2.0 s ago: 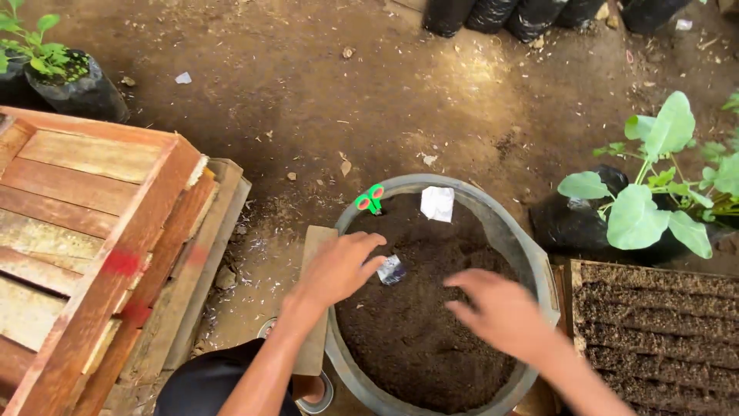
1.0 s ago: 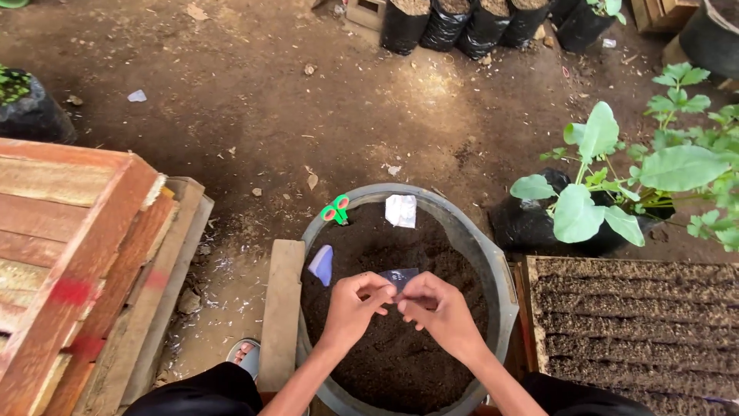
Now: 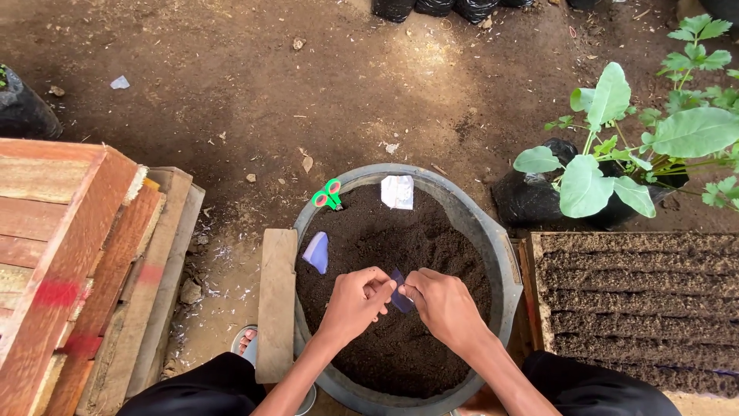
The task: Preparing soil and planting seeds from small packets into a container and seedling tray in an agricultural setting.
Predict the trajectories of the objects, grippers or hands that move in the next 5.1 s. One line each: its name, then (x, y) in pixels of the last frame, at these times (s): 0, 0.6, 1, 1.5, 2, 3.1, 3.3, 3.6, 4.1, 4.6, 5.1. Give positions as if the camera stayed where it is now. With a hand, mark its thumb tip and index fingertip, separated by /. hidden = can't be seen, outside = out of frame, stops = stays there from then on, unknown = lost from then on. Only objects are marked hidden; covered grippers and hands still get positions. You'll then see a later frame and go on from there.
small translucent purple plastic seedling bag: (400, 294) (395, 303) (391, 301) (388, 301) (390, 292) (389, 280) (388, 285) (399, 288) (377, 284) (391, 282) (407, 296)
left hand: (394, 285)/(392, 296) (392, 287)/(391, 294) (389, 282)/(388, 292) (390, 280)/(383, 300) (387, 275)/(378, 281) (390, 291)/(382, 284) (384, 288)/(384, 271) (391, 295)/(396, 280) (368, 273)/(377, 269) (384, 272)/(390, 273) (397, 289)/(401, 293)
right hand: (406, 285)/(417, 297) (395, 287)/(415, 303) (388, 292)/(411, 308) (386, 293)/(404, 312) (391, 292)/(402, 301) (404, 297)/(404, 296) (401, 292)/(411, 286) (411, 280)/(417, 279) (390, 257)/(396, 234) (381, 317)/(393, 301) (406, 277)/(405, 270)

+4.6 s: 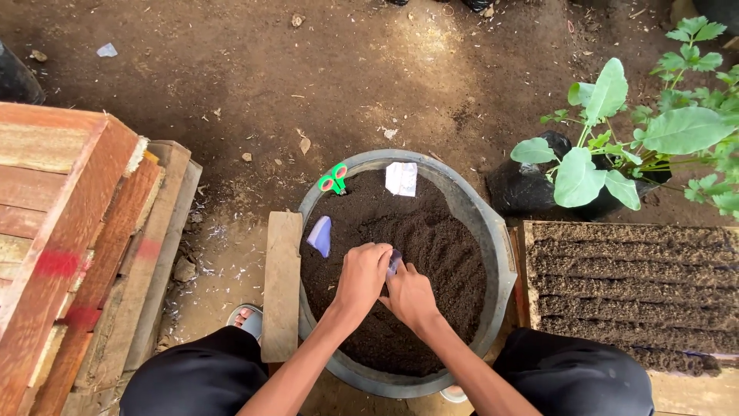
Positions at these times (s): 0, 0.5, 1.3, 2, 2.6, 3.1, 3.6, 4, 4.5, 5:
small translucent purple plastic seedling bag: (394, 262) (407, 277) (398, 266) (410, 268) (397, 273) (384, 260) (382, 270) (393, 277) (391, 274) (388, 273)
left hand: (387, 252)/(393, 254) (398, 269)/(402, 274) (400, 269)/(399, 259) (413, 283)/(420, 257) (405, 280)/(412, 263) (387, 267)/(397, 253) (384, 279)/(390, 264) (393, 284)/(400, 270) (393, 281)/(396, 276) (389, 279)/(392, 280)
right hand: (381, 296)/(393, 282) (411, 258)/(409, 250) (420, 266)/(409, 257) (411, 257)/(418, 257) (409, 275)/(394, 270) (402, 273)/(412, 248) (415, 310)/(411, 286) (415, 263)/(409, 257) (414, 274)/(403, 262) (423, 262)/(402, 262)

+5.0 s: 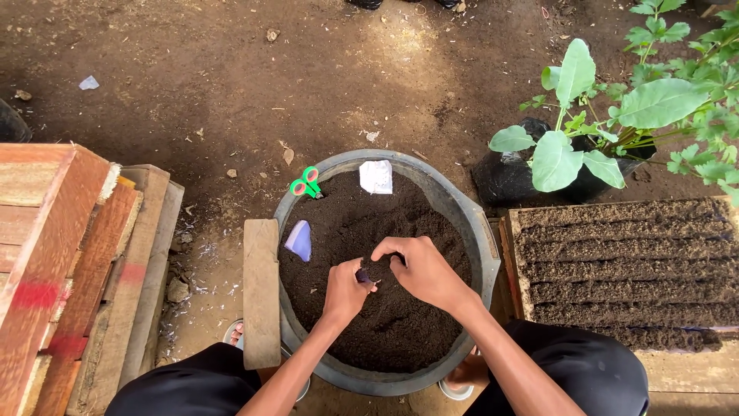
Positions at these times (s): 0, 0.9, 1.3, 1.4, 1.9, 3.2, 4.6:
small translucent purple plastic seedling bag: (368, 274) (376, 282) (405, 271) (442, 258) outside outside hidden
left hand: (370, 280)/(372, 281) (375, 292)/(386, 254) (383, 289)/(382, 247) (382, 286)/(381, 247) (378, 274)/(372, 245) (351, 292)/(347, 277) (277, 232)/(280, 209)
right hand: (395, 260)/(375, 261) (381, 294)/(374, 273) (412, 280)/(409, 269) (448, 268)/(443, 257) outside (734, 325)/(735, 342) (308, 254)/(319, 259)

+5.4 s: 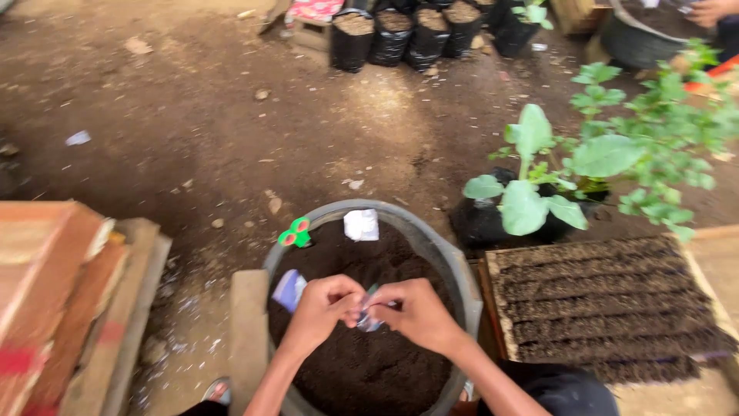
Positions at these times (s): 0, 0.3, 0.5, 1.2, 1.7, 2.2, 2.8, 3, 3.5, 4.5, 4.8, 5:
small translucent purple plastic seedling bag: (368, 312) (370, 298) (371, 295) (358, 301) (354, 302) (343, 313) (353, 322) (357, 325) (365, 326) (352, 316) stops
left hand: (362, 293)/(361, 302) (368, 302)/(367, 302) (367, 304)/(366, 297) (357, 303)/(355, 311) (342, 305)/(343, 302) (335, 303)/(345, 301) (348, 310)/(355, 317) (351, 316)/(353, 323) (359, 328)/(359, 329) (351, 314)/(360, 313) (365, 327)/(367, 298) (371, 333)/(373, 318)
right hand: (367, 311)/(364, 313) (375, 302)/(379, 314) (380, 300)/(382, 312) (363, 301)/(368, 323) (370, 305)/(373, 309) (342, 337)/(358, 298) (369, 352)/(372, 340) (369, 313)/(374, 320) (366, 311)/(366, 292) (366, 328)/(362, 320) (363, 313)/(365, 309) (356, 322)/(356, 319)

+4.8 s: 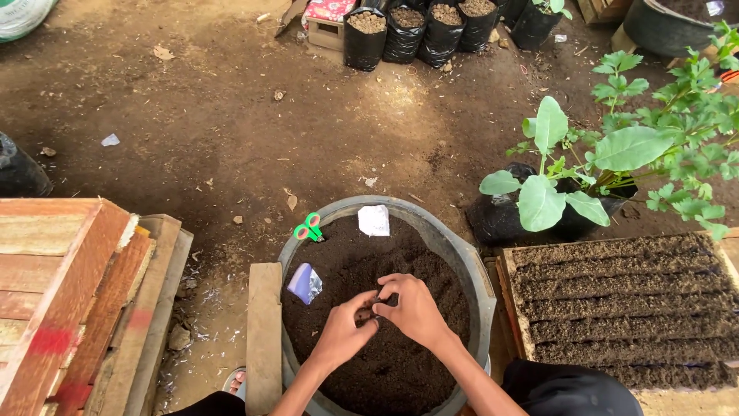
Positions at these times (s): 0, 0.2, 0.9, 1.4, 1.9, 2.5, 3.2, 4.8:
small translucent purple plastic seedling bag: (369, 310) (369, 314) (363, 315) (356, 312) (360, 319) (364, 320) (370, 324) outside
left hand: (377, 320)/(380, 292) (384, 327)/(386, 312) (374, 326)/(376, 316) (363, 321)/(363, 304) (361, 328)/(368, 316) (370, 328)/(367, 330) (375, 330)/(378, 295) unknown
right hand: (376, 307)/(378, 303) (369, 316)/(369, 312) (371, 322)/(369, 320) (362, 358)/(384, 313) (387, 327)/(389, 329) (376, 308)/(370, 302) (377, 335)/(369, 309) outside

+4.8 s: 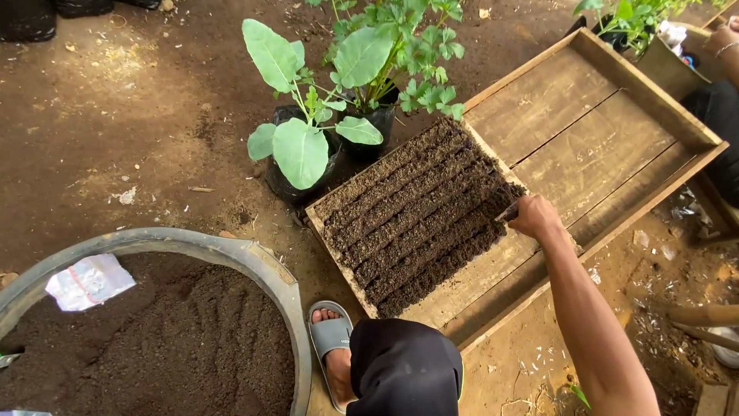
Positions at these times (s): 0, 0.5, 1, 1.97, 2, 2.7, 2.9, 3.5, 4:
small translucent purple plastic seedling bag: outside outside outside outside outside outside outside (165, 367) (130, 372)
right hand: (511, 229)/(519, 220) (497, 221)/(501, 220) (498, 182)/(502, 185) outside outside outside outside (201, 350)/(209, 348) (137, 362)/(148, 370)

